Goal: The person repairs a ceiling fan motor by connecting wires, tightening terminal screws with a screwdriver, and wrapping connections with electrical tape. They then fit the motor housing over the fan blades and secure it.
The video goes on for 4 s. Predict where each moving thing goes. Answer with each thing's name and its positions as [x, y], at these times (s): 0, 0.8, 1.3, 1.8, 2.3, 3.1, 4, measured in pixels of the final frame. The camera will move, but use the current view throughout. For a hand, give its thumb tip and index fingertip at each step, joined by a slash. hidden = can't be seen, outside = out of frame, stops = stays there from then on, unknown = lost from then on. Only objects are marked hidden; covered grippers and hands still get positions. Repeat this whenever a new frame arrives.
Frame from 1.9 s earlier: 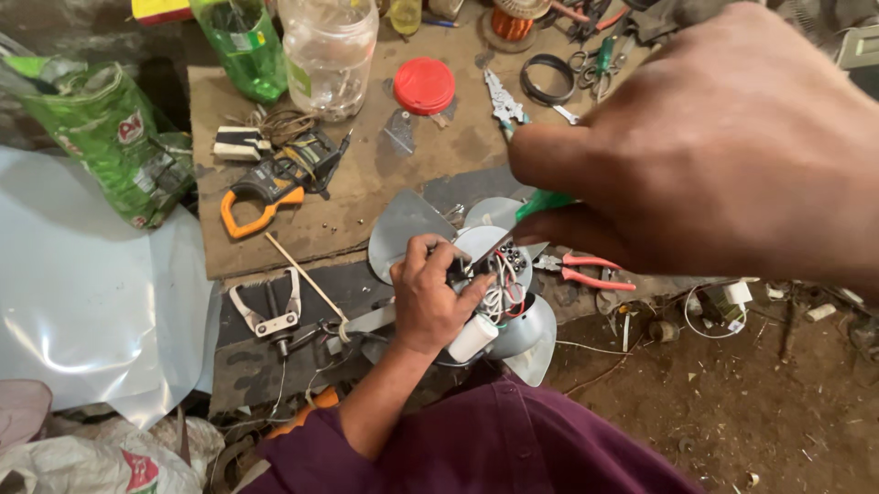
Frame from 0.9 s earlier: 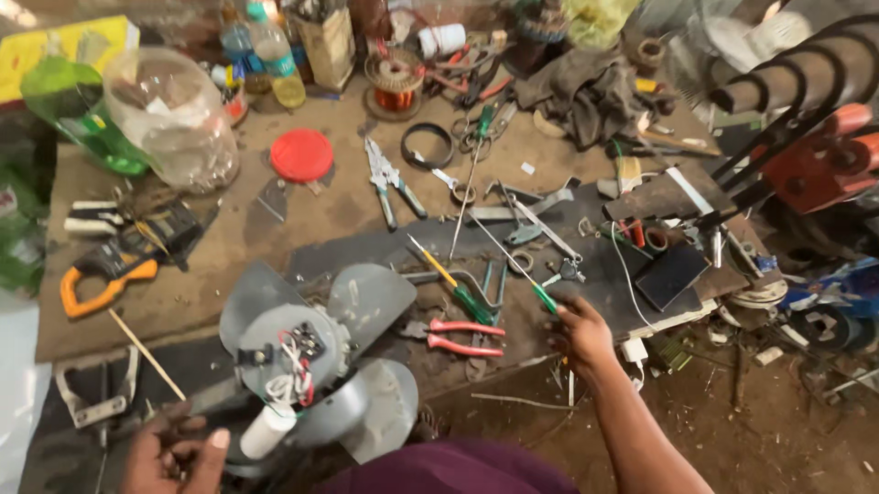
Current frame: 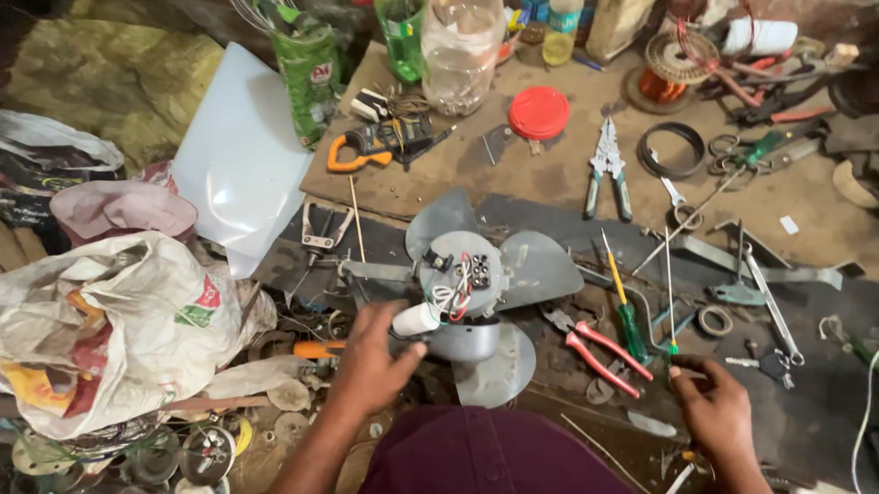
green-handled screwdriver with long steel shaft: [670, 309] [645, 319] stops
grey dome-shaped motor cover: [464, 340] [464, 340] [464, 348] [454, 352] [470, 361] [496, 349] [515, 348]
white cylindrical capacitor: [416, 320] [420, 283] [410, 322] [425, 326] [434, 326] [429, 311] [443, 274]
left hand: [417, 347]/[402, 306] [423, 295]/[410, 272] [410, 315]/[397, 311] [426, 322]/[409, 318] [427, 311]/[429, 316] [419, 310]/[419, 298] [436, 261]/[433, 240]
right hand: [674, 371]/[677, 361] [590, 342]/[591, 334] [494, 365]/[491, 339] [452, 335]/[463, 330] [458, 341]/[466, 328] [498, 387]/[484, 316] [522, 384]/[509, 319]

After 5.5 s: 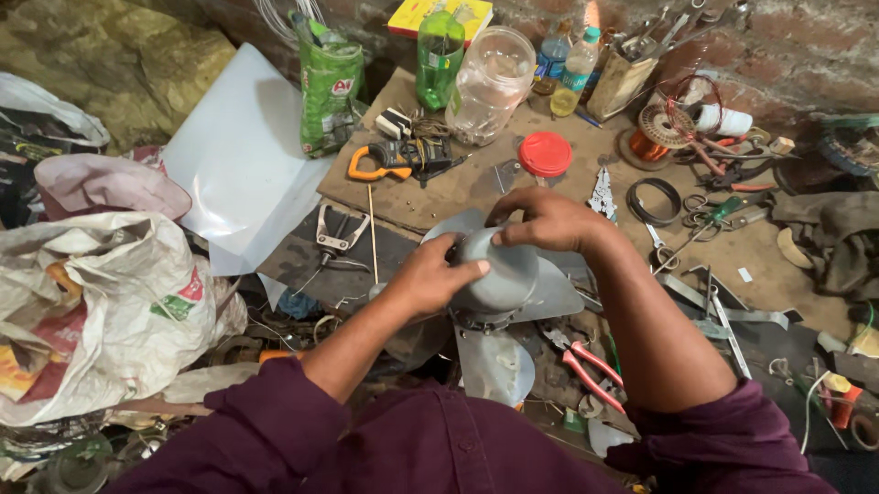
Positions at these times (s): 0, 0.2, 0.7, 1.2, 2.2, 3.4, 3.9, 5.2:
grey dome-shaped motor cover: [496, 269] [490, 270] [485, 272] [500, 262] [481, 260] [506, 281] [511, 283] [493, 288]
left hand: [484, 267]/[463, 242] [479, 259]/[467, 259] [455, 268]/[458, 258] [493, 305]/[475, 216] [490, 300]/[459, 217] [509, 324]/[500, 230] [512, 325]/[507, 230] [476, 298]/[534, 252]
right hand: [499, 245]/[489, 223] [493, 276]/[491, 213] [509, 312]/[464, 224] [518, 304]/[523, 214] [501, 320]/[531, 275] [536, 321]/[537, 286] [533, 318]/[530, 297] [457, 359]/[497, 340]

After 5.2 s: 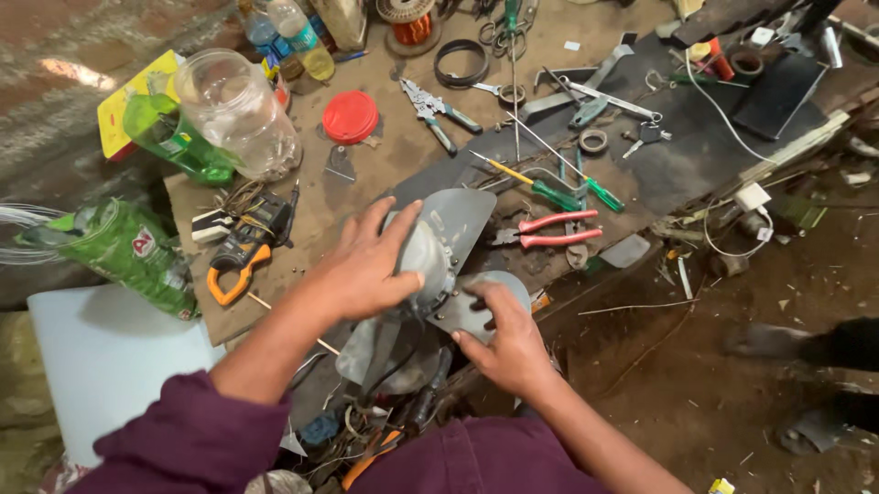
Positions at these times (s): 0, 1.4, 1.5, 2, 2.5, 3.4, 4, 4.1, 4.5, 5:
grey fan motor with blades: [439, 281] [435, 276] [435, 273] [439, 276] [439, 271] [464, 252] [461, 254] [462, 258] [435, 273] [427, 275]
grey dome-shaped motor cover: [418, 261] [396, 254] [398, 251] [398, 253] [401, 249] [431, 261] [434, 262] [436, 256] [402, 281] [398, 296]
left hand: [415, 282]/[413, 202] [372, 306]/[412, 197] [368, 305]/[409, 197] [375, 299]/[400, 193] [390, 301]/[396, 186] [446, 304]/[403, 205] [450, 307]/[417, 207] [447, 313]/[411, 211] [434, 330]/[363, 244] [439, 339]/[360, 261]
right hand: [458, 336]/[466, 289] [402, 314]/[431, 225] [402, 313]/[431, 223] [412, 313]/[431, 221] [415, 306]/[432, 224] [466, 301]/[418, 224] [473, 302]/[412, 235] stops

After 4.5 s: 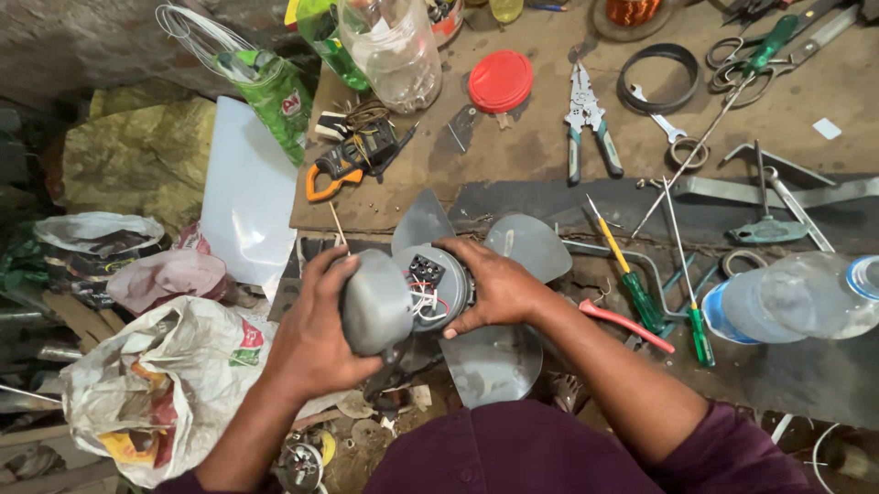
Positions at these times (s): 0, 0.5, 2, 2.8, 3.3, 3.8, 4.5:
grey dome-shaped motor cover: [375, 301] [360, 315] [341, 314] [354, 293] [363, 288] [352, 294] [411, 281]
left hand: [384, 353]/[351, 255] [385, 363]/[327, 278] [367, 360]/[297, 280] [354, 347]/[310, 252] [362, 342]/[326, 245] [356, 344]/[318, 247] [430, 332]/[370, 239]
right hand: [452, 339]/[439, 243] [448, 338]/[444, 241] [429, 344]/[450, 247] [431, 345]/[450, 247] [441, 342]/[444, 243] [445, 343]/[441, 242] [458, 324]/[442, 252]

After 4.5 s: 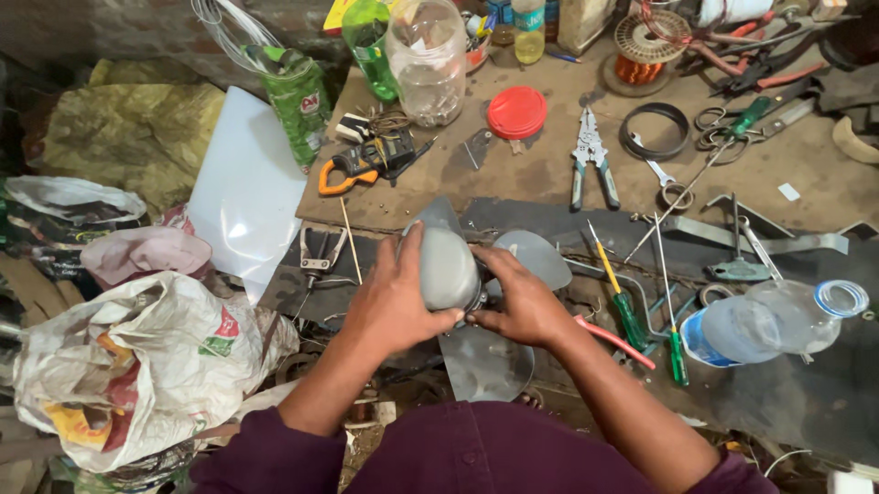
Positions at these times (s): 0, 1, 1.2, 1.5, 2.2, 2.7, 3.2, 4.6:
grey fan motor with blades: [477, 288] [478, 288] [487, 293] [480, 301] [426, 316] [431, 311] [420, 317] [426, 319]
grey dome-shaped motor cover: [444, 269] [437, 275] [448, 278] [445, 279] [444, 273] [439, 273] [427, 281] [417, 291]
left hand: [455, 320]/[411, 224] [429, 327]/[410, 220] [435, 331]/[425, 221] [424, 327]/[440, 222] [415, 295]/[447, 212] [404, 292]/[428, 221] [396, 312]/[443, 216] [370, 291]/[455, 273]
right hand: [477, 320]/[473, 249] [464, 311]/[481, 250] [472, 325]/[481, 254] [470, 321]/[483, 257] [421, 322]/[495, 284] [460, 328]/[494, 277] [430, 340]/[496, 304] [419, 331]/[484, 277]

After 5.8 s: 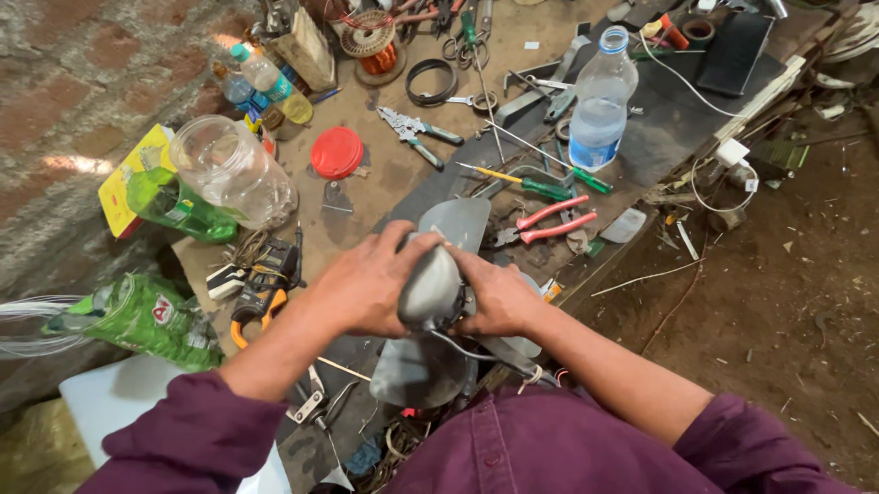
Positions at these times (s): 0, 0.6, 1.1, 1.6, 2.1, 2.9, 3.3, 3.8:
grey fan motor with blades: [456, 302] [461, 300] [466, 261] [470, 259] [475, 266] [475, 279] [476, 271] [435, 276]
grey dome-shaped motor cover: [429, 285] [423, 292] [437, 284] [446, 281] [436, 278] [430, 273] [433, 261] [378, 305]
left hand: [402, 335]/[439, 236] [403, 344]/[430, 242] [464, 334]/[386, 247] [471, 321]/[399, 238] [456, 329]/[388, 229] [446, 312]/[405, 209] [444, 306]/[395, 208] [420, 339]/[326, 276]
right hand: [456, 334]/[449, 244] [464, 339]/[453, 245] [474, 314]/[452, 245] [487, 300]/[440, 241] [486, 309]/[450, 241] [461, 318]/[452, 232] [473, 309]/[471, 243] [431, 291]/[443, 227]

